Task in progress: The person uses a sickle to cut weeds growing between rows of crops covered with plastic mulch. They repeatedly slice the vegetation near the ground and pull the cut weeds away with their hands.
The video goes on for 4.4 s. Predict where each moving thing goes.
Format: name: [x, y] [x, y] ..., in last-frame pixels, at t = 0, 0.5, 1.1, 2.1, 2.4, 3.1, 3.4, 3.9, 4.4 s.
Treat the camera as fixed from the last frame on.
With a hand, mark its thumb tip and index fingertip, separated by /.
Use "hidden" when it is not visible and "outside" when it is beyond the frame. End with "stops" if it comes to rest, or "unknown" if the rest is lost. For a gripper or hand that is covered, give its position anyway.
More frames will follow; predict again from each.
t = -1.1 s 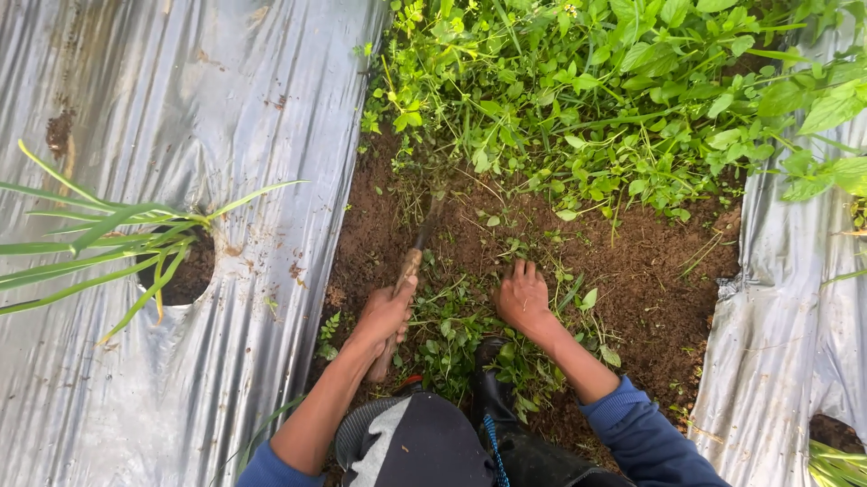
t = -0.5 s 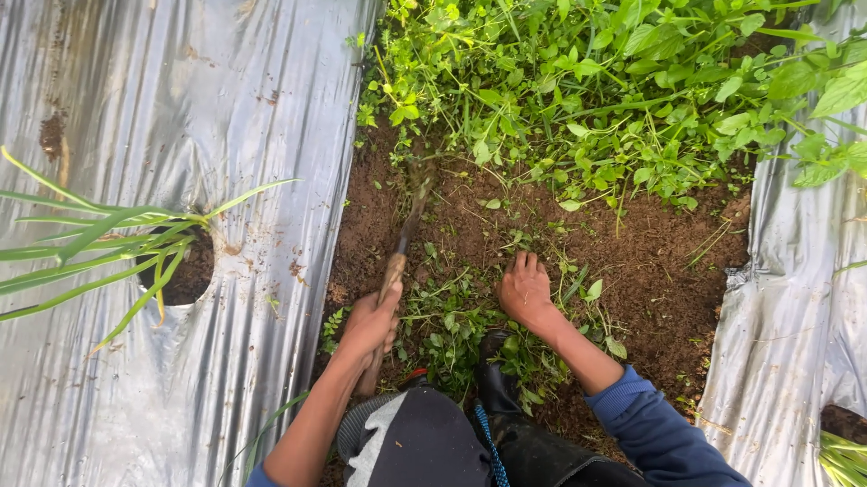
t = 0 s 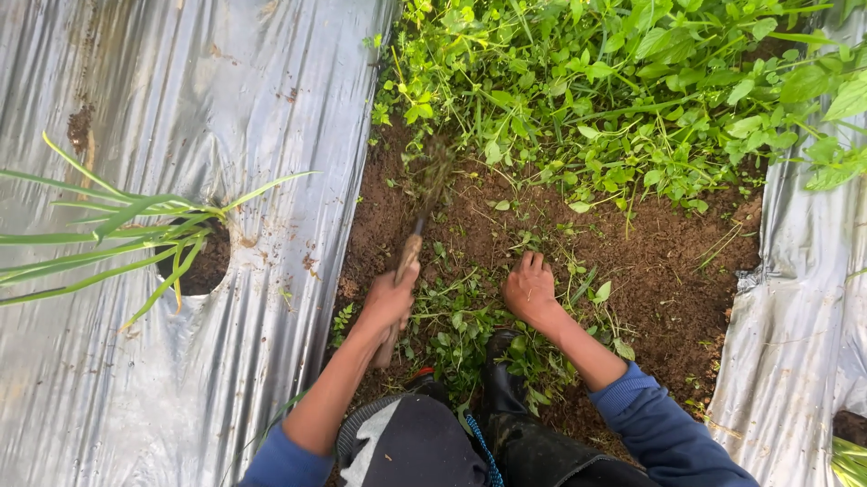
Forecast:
sickle with wooden handle: [413, 246] [406, 248] [429, 259] [426, 256] [437, 253] [410, 286] [411, 264] [392, 292] [374, 303]
left hand: [411, 272]/[414, 297] [404, 272]/[409, 297] [426, 275]/[426, 299] [427, 276]/[429, 299] [434, 271]/[437, 297] [407, 302]/[412, 329] [409, 287]/[414, 314] [395, 312]/[396, 341] [381, 324]/[380, 349]
right hand: [503, 284]/[526, 266] [503, 289]/[525, 268] [540, 266]/[552, 263] [554, 261]/[555, 261] [526, 251]/[529, 249] [515, 263]/[517, 260] [516, 264]/[518, 261] [503, 265]/[506, 261] [505, 264]/[510, 262]

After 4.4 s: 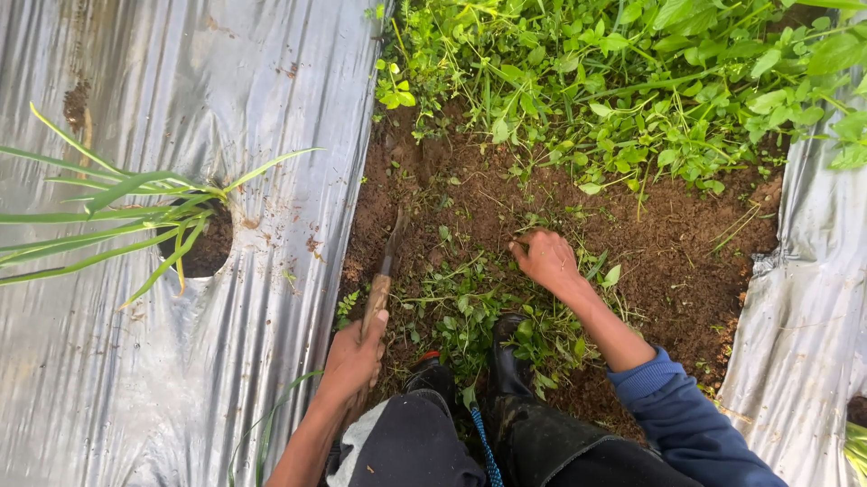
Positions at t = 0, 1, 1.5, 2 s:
sickle with wooden handle: [381, 287] [395, 300] [418, 304] [431, 299]
left hand: [387, 309]/[386, 334] [389, 340]/[373, 330] [410, 339]/[394, 333] [422, 333]/[411, 347]
right hand: [514, 249]/[518, 247] [473, 229]/[484, 198] [465, 215]/[469, 183] [480, 242]/[476, 225]

